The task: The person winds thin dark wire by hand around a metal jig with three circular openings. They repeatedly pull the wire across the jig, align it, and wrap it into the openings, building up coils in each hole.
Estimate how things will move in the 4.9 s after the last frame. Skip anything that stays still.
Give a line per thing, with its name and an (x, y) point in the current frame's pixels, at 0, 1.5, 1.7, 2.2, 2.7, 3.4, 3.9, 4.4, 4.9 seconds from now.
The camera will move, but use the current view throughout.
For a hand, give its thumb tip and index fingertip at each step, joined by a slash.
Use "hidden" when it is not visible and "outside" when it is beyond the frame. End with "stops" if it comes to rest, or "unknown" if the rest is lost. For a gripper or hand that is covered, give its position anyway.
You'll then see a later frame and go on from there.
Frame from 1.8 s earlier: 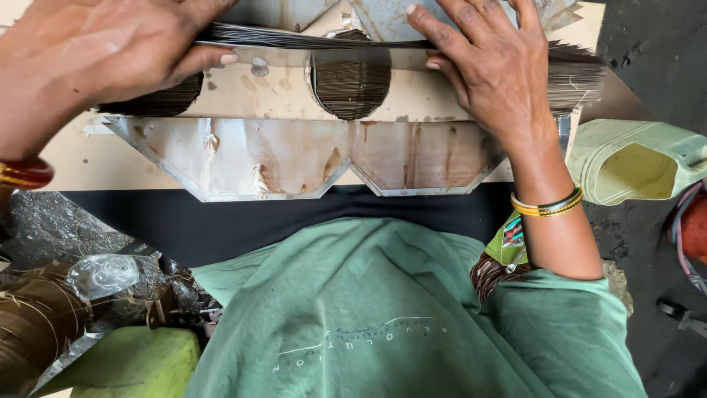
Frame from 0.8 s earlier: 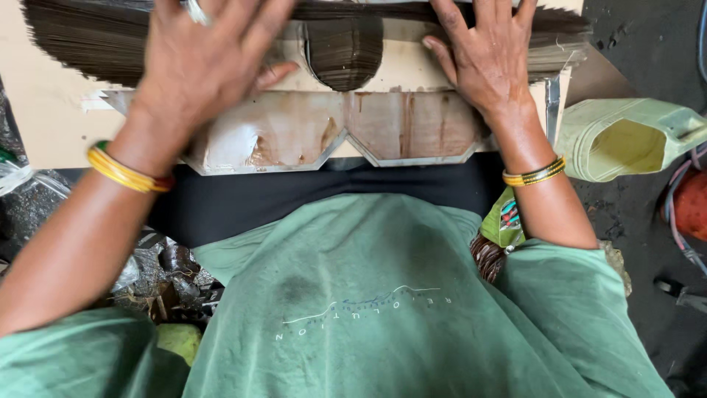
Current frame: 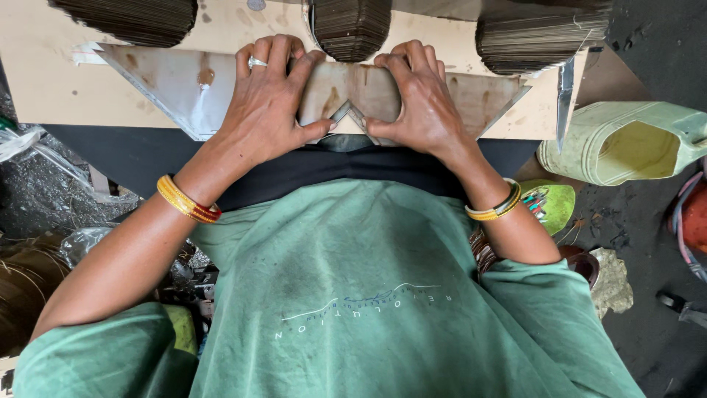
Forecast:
rust-stained notched metal sheet: (348, 85) outside (378, 13) (384, 6) outside outside outside outside outside
left hand: (341, 126)/(328, 38) outside outside (377, 4)/outside outside outside outside outside outside

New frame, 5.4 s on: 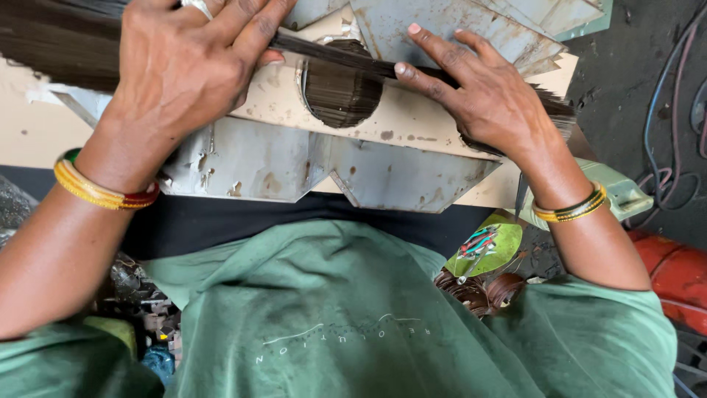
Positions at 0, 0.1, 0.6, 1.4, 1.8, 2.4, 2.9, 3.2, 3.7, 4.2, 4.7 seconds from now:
bundle of thin dark metal strips: (326, 53) (324, 53) (334, 51) (337, 55) (338, 62) (347, 57) (341, 60) (343, 61) (341, 61) (341, 70) (336, 81)
left hand: (267, 55)/(276, 6) (264, 62)/(275, 15) (302, 92)/(306, 76) (297, 84)/(301, 75) (270, 114)/(266, 113) (324, 89)/(323, 70) (333, 88)/(328, 72) (331, 84)/(330, 64) (330, 74)/(327, 65) (340, 75)/(326, 60) (341, 68)/(325, 61)
right hand: (451, 85)/(397, 69) (454, 87)/(402, 71) (444, 97)/(445, 90) (456, 95)/(458, 95) (499, 112)/(510, 114) (521, 114)/(524, 117) (525, 114)/(533, 116) (525, 114)/(533, 117) (523, 116)/(530, 119) (522, 111)/(529, 119) (520, 106)/(530, 115)

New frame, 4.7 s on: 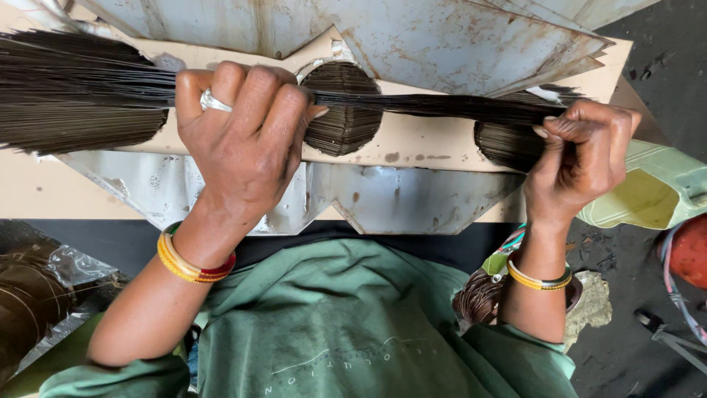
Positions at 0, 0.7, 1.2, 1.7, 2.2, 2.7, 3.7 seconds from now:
bundle of thin dark metal strips: (331, 99) (324, 70) (321, 65) (328, 85) (319, 73) (363, 65) (363, 65)
gray notched metal sheet: (331, 186) (331, 186) (331, 186) (331, 186) (331, 186) (338, 181) (333, 212)
left hand: (312, 111)/(291, 109) (159, 114)/(162, 115) (142, 107)/(138, 116) (145, 106)/(141, 109) (159, 101)/(149, 98) (319, 226)/(310, 163) (314, 221)/(327, 195)
right hand: (545, 118)/(556, 131) (466, 139)/(452, 82) (459, 110)/(408, 90) (446, 106)/(403, 97) (449, 102)/(399, 92) (358, 216)/(379, 159) (362, 224)/(401, 202)

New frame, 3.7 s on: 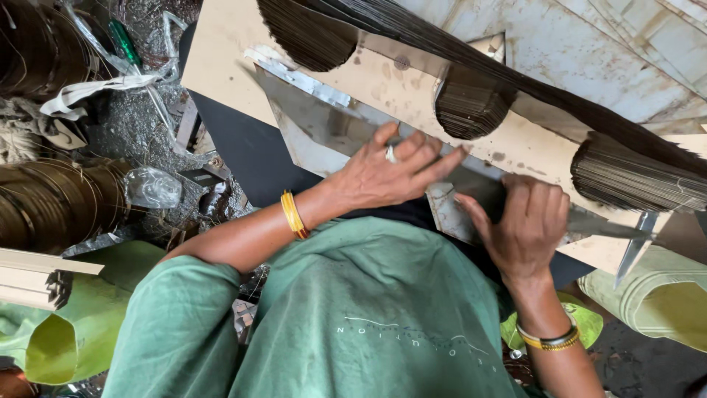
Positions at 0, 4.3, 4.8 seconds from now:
rust-speckled notched metal sheet: hidden (427, 183) (437, 171)
right hand: (461, 196)/(507, 181) (515, 162)/(557, 114) (439, 214)/(478, 165)

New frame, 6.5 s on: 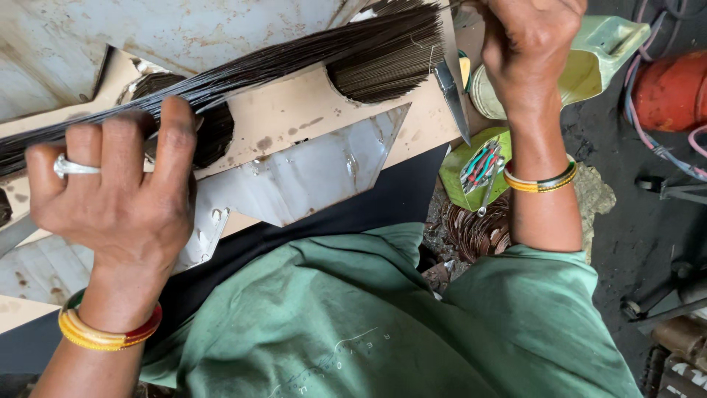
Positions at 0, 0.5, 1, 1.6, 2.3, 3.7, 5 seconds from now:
rust-speckled notched metal sheet: (193, 116) (194, 97) (191, 90) (205, 99) (205, 115) (224, 129) (206, 93)
left hand: (161, 135)/(166, 116) (159, 128)/(159, 106) (148, 139)/(151, 111) (164, 162)/(158, 122) (197, 134)/(199, 105) (208, 145)/(218, 129) (173, 116)/(182, 85)
right hand: (498, 10)/(481, 2) outside outside outside outside (490, 16)/(482, 3) outside

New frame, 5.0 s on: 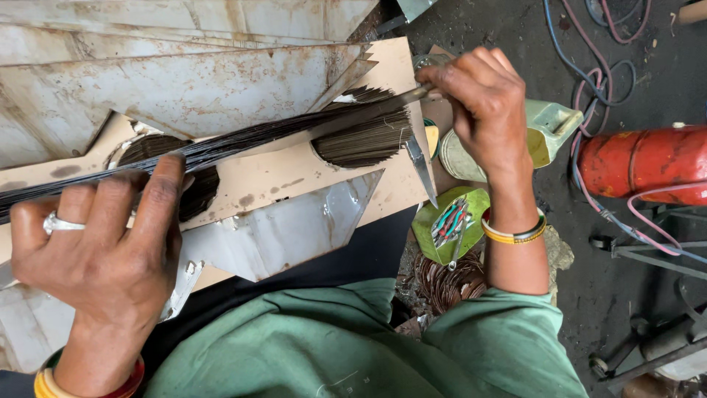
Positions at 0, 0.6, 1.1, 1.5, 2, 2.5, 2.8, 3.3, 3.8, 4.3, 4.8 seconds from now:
bundle of thin dark metal strips: (188, 157) (174, 161) (169, 156) (158, 164) (179, 153) (139, 165) (137, 165) (107, 172) (107, 157) (128, 159) (131, 170)
rust-speckled notched metal sheet: (190, 168) (197, 168) (198, 163) (190, 177) (180, 170) (146, 172) (140, 170) (97, 192) (97, 175) hidden hidden
left hand: (155, 187)/(168, 161) (166, 191)/(176, 159) (172, 173)/(182, 152) (189, 181)/(196, 152) (143, 185)/(154, 163) (85, 199)/(77, 201) (90, 195)/(77, 197) (33, 220)/outside outside outside outside
right hand: (446, 87)/(428, 81) (452, 93)/(435, 81) (451, 87)/(434, 75) (456, 93)/(440, 83) (436, 100)/(415, 85) (432, 112)/(414, 95) (427, 113)/(410, 98) (316, 154)/(287, 80) (300, 126)/(236, 129) (270, 135)/(205, 142) (273, 125)/(211, 147)

